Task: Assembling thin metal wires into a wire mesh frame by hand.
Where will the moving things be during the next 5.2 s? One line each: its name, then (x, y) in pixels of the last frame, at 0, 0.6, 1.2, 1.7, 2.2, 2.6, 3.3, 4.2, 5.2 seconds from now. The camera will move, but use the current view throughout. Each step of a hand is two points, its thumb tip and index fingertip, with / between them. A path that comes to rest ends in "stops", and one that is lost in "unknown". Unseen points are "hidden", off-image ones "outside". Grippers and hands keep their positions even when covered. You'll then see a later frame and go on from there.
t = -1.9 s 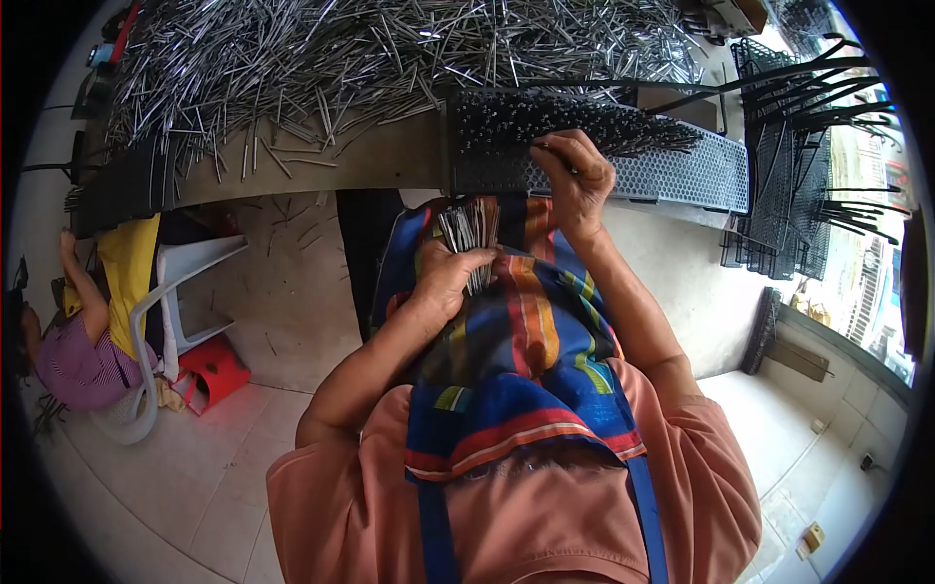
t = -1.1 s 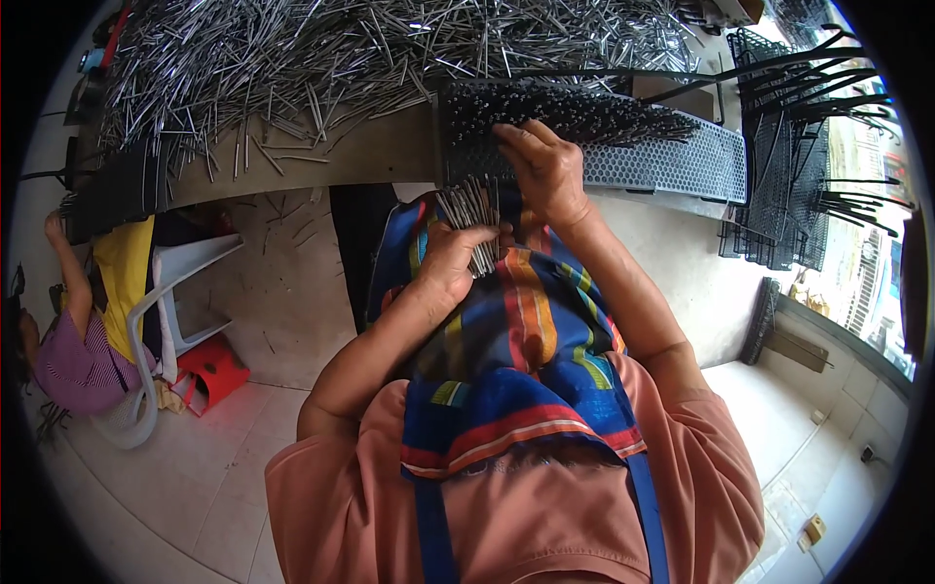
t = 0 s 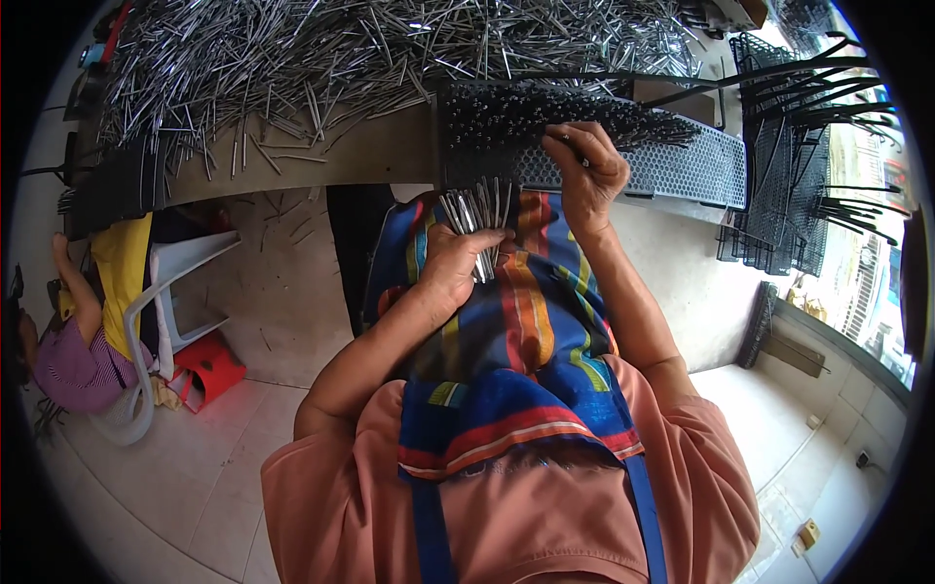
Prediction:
bundle of thin metal wires: (479, 220) (483, 219) (484, 223) (481, 220) (478, 229) (451, 241) (440, 231) (433, 222) (447, 235)
left hand: (502, 234)/(499, 213) (509, 232)/(508, 204) (509, 234)/(510, 216) (506, 232)/(506, 209) (506, 239)/(505, 206) (472, 251)/(478, 234) (468, 237)/(469, 214) (461, 228)/(462, 214) (480, 245)/(480, 226)
right hand: (549, 141)/(550, 134) (528, 150)/(525, 140) (576, 143)/(581, 140) (553, 143)/(554, 133) (508, 203)/(514, 208) (494, 152)/(492, 146) (474, 153)/(471, 141) (507, 159)/(511, 164) (528, 150)/(531, 147)

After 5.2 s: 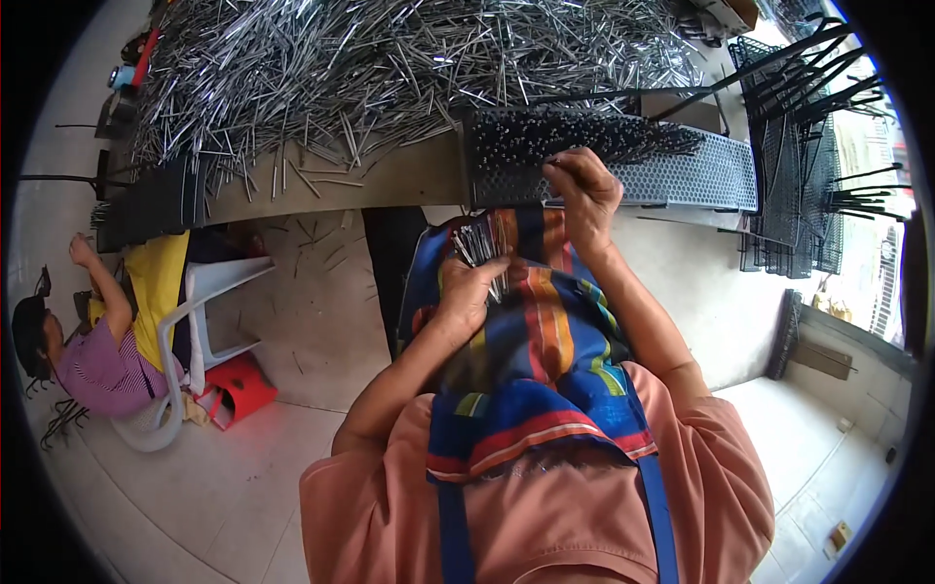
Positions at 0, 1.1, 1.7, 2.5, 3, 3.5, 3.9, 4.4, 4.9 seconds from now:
bundle of thin metal wires: (479, 253) (489, 245) (498, 256) (505, 241) (510, 242) (514, 242) (526, 239) (538, 252) (543, 232)
left hand: (510, 261)/(509, 243) (518, 251)/(515, 230) (518, 260)/(521, 246) (532, 243)/(533, 229) (533, 251)/(534, 232) (536, 248)/(537, 228) (549, 241)/(552, 224) (554, 264)/(563, 239) (561, 242)/(566, 223)
right hand: (549, 169)/(551, 167) (529, 193)/(529, 184) (547, 171)/(549, 164) (544, 208)/(545, 211) (560, 167)/(562, 160) (556, 170)/(559, 162) (545, 215)/(551, 215) (599, 160)/(603, 158) (581, 164)/(581, 154)

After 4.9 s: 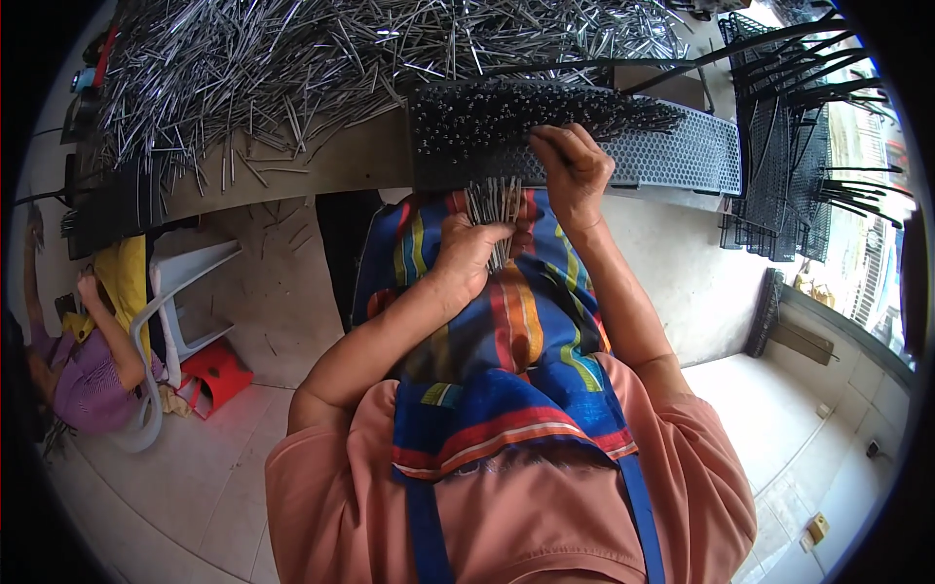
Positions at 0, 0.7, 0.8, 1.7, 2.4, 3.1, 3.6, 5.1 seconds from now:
left hand: (514, 225)/(521, 204) (515, 209)/(519, 197) (513, 212)/(519, 201) (521, 217)/(525, 201) (516, 242)/(524, 231) (515, 228)/(522, 220) (514, 227)/(519, 216) (511, 223)/(516, 209)
right hand: (537, 140)/(537, 129) (557, 158)/(556, 159) (576, 143)/(576, 141) (542, 163)/(545, 159) (588, 136)/(593, 132) (575, 136)/(580, 133) (570, 143)/(576, 137) (573, 144)/(574, 138)

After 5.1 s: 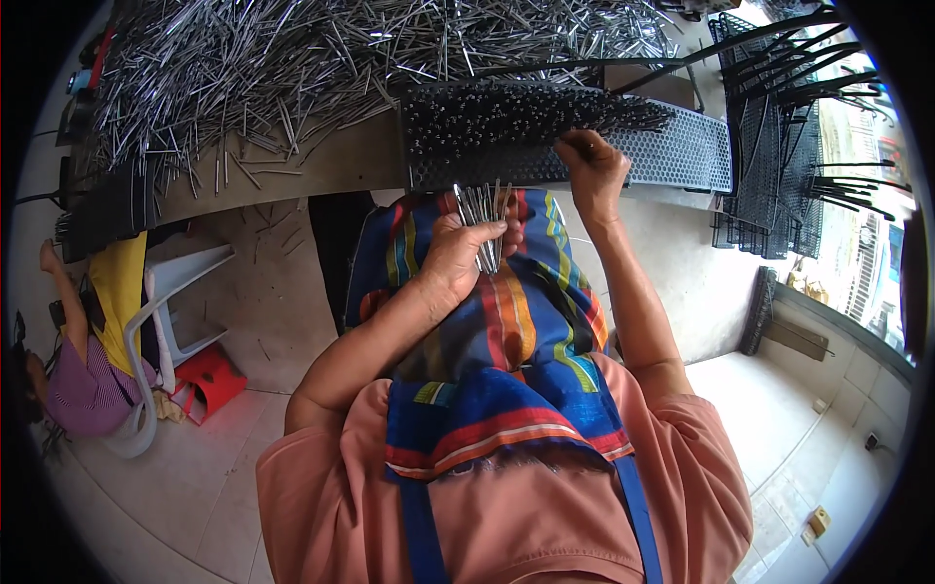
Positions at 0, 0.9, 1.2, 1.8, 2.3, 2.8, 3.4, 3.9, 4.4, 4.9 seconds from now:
bundle of thin metal wires: (484, 218) (483, 222) (468, 224) (472, 221) (471, 215) (474, 230) (488, 236) (486, 212) (487, 212) (489, 223)
left hand: (504, 222)/(509, 209) (505, 225)/(510, 208) (491, 227)/(501, 213) (489, 231)/(501, 216) (498, 218)/(504, 204) (493, 236)/(504, 218) (495, 260)/(507, 239) (504, 219)/(510, 201) (510, 218)/(520, 204) (507, 232)/(514, 223)
right hand: (565, 144)/(566, 138) (539, 176)/(541, 169) (530, 176)/(533, 176) (529, 152)/(529, 143) (512, 171)/(514, 167) (561, 142)/(558, 140) (540, 152)/(540, 145) (533, 148)/(536, 142) (528, 194)/(531, 197) (566, 149)/(571, 140)

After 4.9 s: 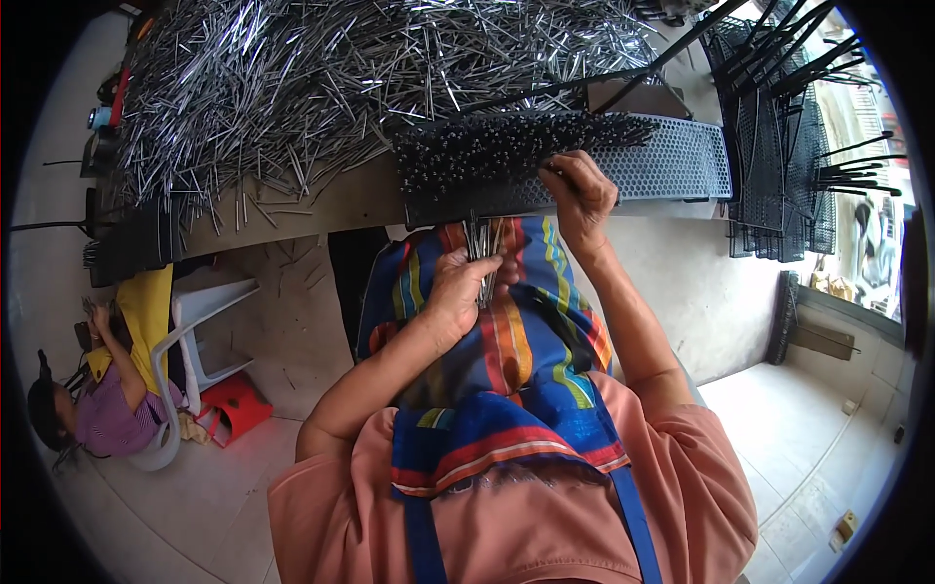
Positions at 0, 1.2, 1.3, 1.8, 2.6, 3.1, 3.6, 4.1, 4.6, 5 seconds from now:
bundle of thin metal wires: (482, 253) (477, 254) (476, 254) (488, 242) (489, 256) (490, 259) (486, 265) (432, 275) (426, 268) (426, 268)
left hand: (500, 260)/(506, 250) (494, 261)/(499, 242) (495, 261)/(499, 242) (506, 249)/(509, 234) (502, 260)/(510, 247) (499, 265)/(505, 248) (496, 265)/(501, 251) (440, 276)/(445, 266) (432, 268)/(433, 258) (433, 268)/(433, 257)
right hand: (546, 174)/(549, 165) (545, 179)/(548, 171) (541, 181)/(545, 172) (536, 169)/(537, 163) (567, 168)/(570, 164) (550, 171)/(553, 162) (500, 244)/(499, 236) (452, 202)/(449, 195) (436, 224)/(430, 215) (437, 222)/(432, 214)

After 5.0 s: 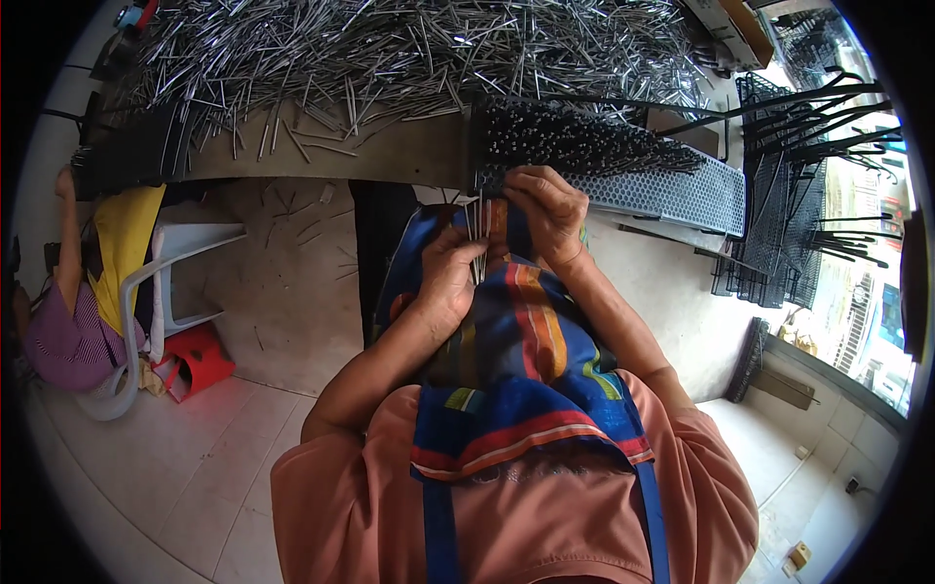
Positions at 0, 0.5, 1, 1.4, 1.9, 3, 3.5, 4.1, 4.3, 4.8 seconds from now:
bundle of thin metal wires: (476, 237) (476, 232) (476, 230) (476, 227) (481, 233) (477, 238) (486, 234) (486, 229) (485, 230) (521, 220)
left hand: (484, 238)/(486, 227) (481, 235)/(482, 226) (480, 231)/(484, 224) (481, 231)/(483, 224) (487, 235)/(489, 227) (488, 227)/(496, 221) (491, 235)/(498, 225) (486, 232)/(489, 219) (486, 233)/(487, 222) (520, 227)/(524, 221)
right hand: (513, 191)/(513, 181) (506, 159)/(509, 150) (502, 161)/(503, 152) (500, 163)/(502, 153) (527, 164)/(526, 160) (536, 179)/(536, 179) (533, 167)/(535, 160) (523, 168)/(523, 154) (529, 169)/(521, 147) (529, 204)/(529, 201)

